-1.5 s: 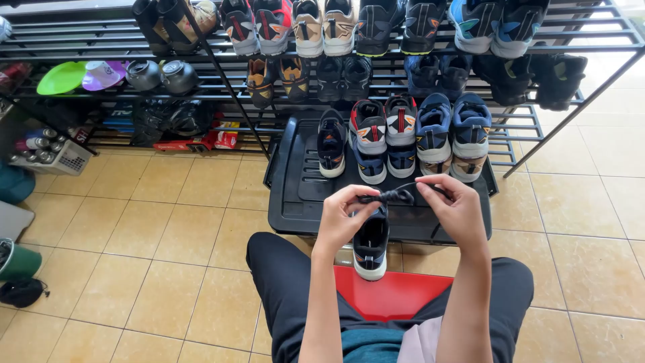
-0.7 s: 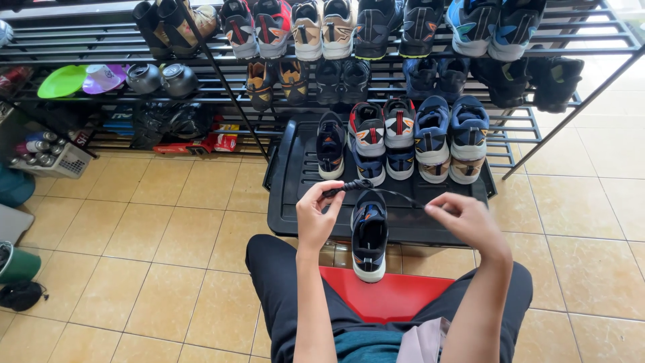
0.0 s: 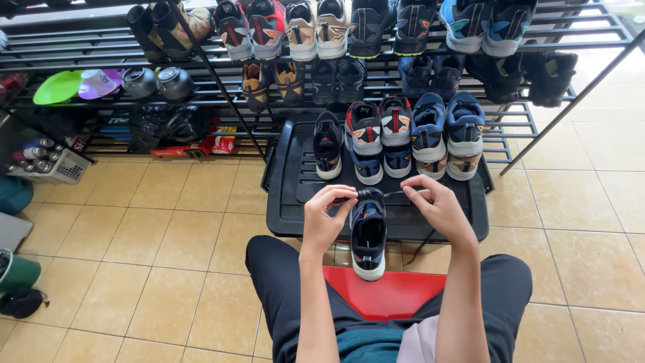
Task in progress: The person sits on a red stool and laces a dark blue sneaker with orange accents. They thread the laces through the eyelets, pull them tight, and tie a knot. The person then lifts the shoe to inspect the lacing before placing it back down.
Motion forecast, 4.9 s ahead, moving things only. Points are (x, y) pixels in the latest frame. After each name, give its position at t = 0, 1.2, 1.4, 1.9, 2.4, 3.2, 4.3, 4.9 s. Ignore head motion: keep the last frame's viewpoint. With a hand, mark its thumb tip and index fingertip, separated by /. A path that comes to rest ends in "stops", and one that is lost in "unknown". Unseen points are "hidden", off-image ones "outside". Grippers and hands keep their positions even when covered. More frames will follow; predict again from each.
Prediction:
black shoelace: (371, 194) (370, 196) (366, 194) (363, 191) (368, 193) (368, 195) (398, 198) (382, 202)
left hand: (356, 199)/(357, 195) (359, 199)/(360, 194) (351, 195)/(353, 191) (344, 193)/(345, 186) (348, 193)/(346, 186) (345, 196)/(352, 188) (331, 197)/(325, 186) (372, 206)/(368, 214)
right hand: (407, 191)/(402, 186) (379, 209)/(368, 208) (376, 205)/(369, 203) (402, 209)/(397, 207) (398, 213)/(395, 222) (394, 220)/(397, 227) (424, 191)/(419, 204) (398, 194)/(400, 207)

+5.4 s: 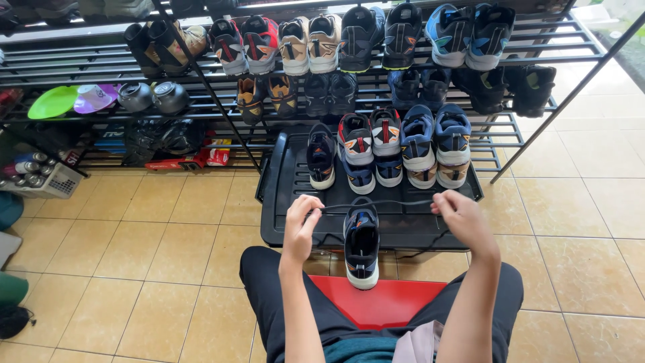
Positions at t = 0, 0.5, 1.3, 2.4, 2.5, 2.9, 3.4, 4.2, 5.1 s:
black shoelace: (378, 203) (364, 210) (367, 210) (373, 204) (373, 207) (365, 218) (357, 213) (367, 225) (374, 224)
left hand: (318, 207)/(322, 215) (359, 210)/(360, 213) (343, 208)/(347, 216) (302, 209)/(309, 218) (300, 210)/(307, 217) (352, 211)/(353, 219) (297, 204)/(303, 215) (365, 224)/(366, 235) (369, 226)/(372, 226)
right hand: (435, 196)/(430, 208) (368, 217)/(366, 215) (376, 216)/(371, 215) (426, 200)/(424, 211) (433, 203)/(433, 218) (376, 227)/(373, 235) (399, 215)/(400, 228) (374, 221)/(377, 234) (378, 217)/(382, 231)

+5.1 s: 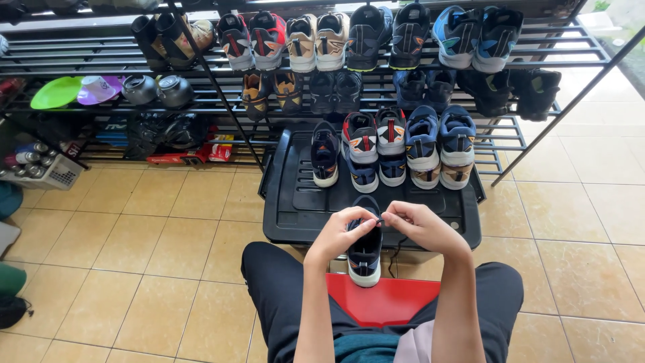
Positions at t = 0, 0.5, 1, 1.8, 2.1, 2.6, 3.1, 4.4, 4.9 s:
black shoelace: (380, 221) (362, 204) (380, 218) (379, 215) (378, 215) (357, 203) (382, 213) (379, 194) (390, 207)
left hand: (375, 223)/(378, 222) (306, 197)/(310, 204) (377, 223)/(378, 225) (378, 223)/(378, 220) (375, 224)/(377, 219) (322, 194)/(322, 199) (329, 203)/(329, 194) (328, 204)/(330, 212) (324, 213)/(326, 219)
right hand: (385, 214)/(388, 228) (413, 208)/(412, 223) (384, 214)/(389, 228) (381, 213)/(387, 230) (380, 211)/(388, 228) (394, 210)/(400, 228) (404, 203)/(409, 224) (437, 178)/(434, 188) (489, 172)/(487, 185)

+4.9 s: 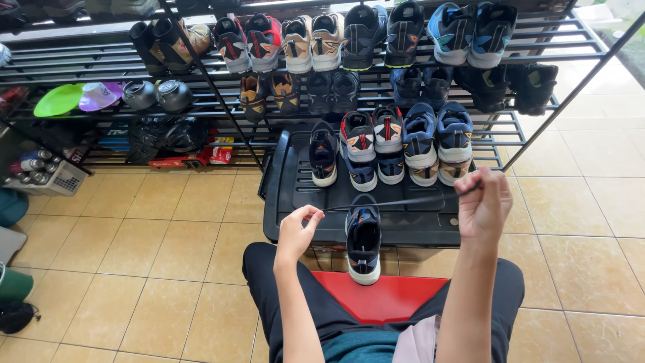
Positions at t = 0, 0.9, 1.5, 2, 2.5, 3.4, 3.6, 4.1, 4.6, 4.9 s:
black shoelace: (388, 204) (374, 199) (370, 231) (372, 210) (383, 210) (384, 199) (381, 214) (371, 208) (381, 199) (381, 197)
left hand: (323, 212)/(325, 218) (335, 207)/(340, 214) (352, 208)/(354, 210) (361, 216)/(360, 213) (329, 211)/(331, 212) (327, 212)/(328, 211) (336, 212)/(338, 212) (355, 214)/(354, 214) (314, 207)/(317, 205) (300, 201)/(297, 200)
right hand: (485, 167)/(484, 179) (400, 196)/(404, 199) (405, 217)/(411, 218) (383, 213)/(386, 213) (439, 201)/(449, 207) (425, 197)/(431, 203) (413, 211)/(423, 215) (378, 212)/(384, 214) (434, 196)/(439, 199) (441, 195)/(446, 198)

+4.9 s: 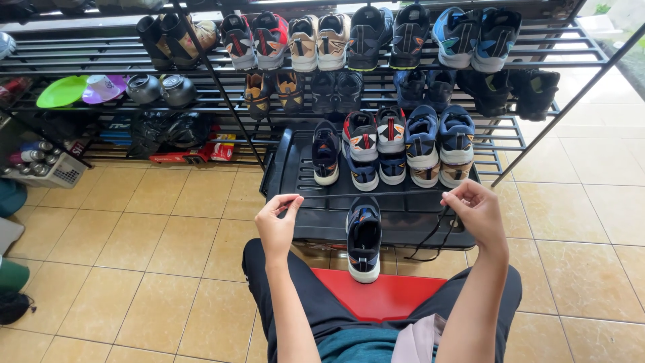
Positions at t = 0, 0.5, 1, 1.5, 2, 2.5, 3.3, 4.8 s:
black shoelace: (383, 196) (369, 206) (374, 238) (382, 242) (382, 220) (383, 220) (376, 220) (365, 211)
left hand: (303, 197)/(300, 196) (268, 195)/(267, 184) (290, 188)/(290, 182) (347, 190)/(343, 180) (379, 201)/(373, 187) (373, 198)/(371, 191) (361, 193)/(366, 188) (313, 193)/(316, 192)
right hand: (442, 195)/(447, 198) (425, 220)/(428, 222) (417, 205)/(419, 199) (402, 195)/(394, 188) (378, 199)/(377, 194) (374, 205)/(371, 198) (364, 207)/(360, 212) (400, 208)/(400, 222)

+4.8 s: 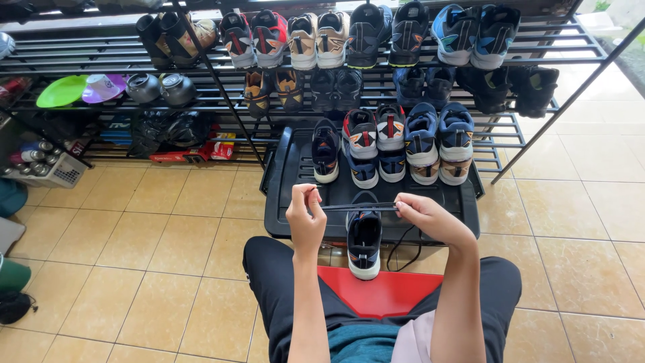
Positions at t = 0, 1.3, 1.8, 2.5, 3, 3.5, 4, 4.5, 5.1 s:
black shoelace: (365, 207) (369, 209) (370, 218) (374, 210) (365, 204) (360, 202) (361, 202) (362, 196) (350, 205)
left hand: (312, 189)/(316, 189) (272, 197)/(275, 197) (283, 195)/(288, 196) (360, 200)/(363, 204) (320, 195)/(325, 198) (292, 195)/(297, 197) (282, 197)/(287, 198) (278, 201)/(284, 202) (265, 201)/(269, 201)
right hand: (399, 204)/(399, 217) (438, 201)/(439, 218) (431, 198)/(429, 212) (387, 206)/(392, 219) (408, 200)/(408, 213) (423, 196)/(425, 210) (441, 188)/(437, 201) (447, 176)/(437, 171) (420, 202)/(421, 197)

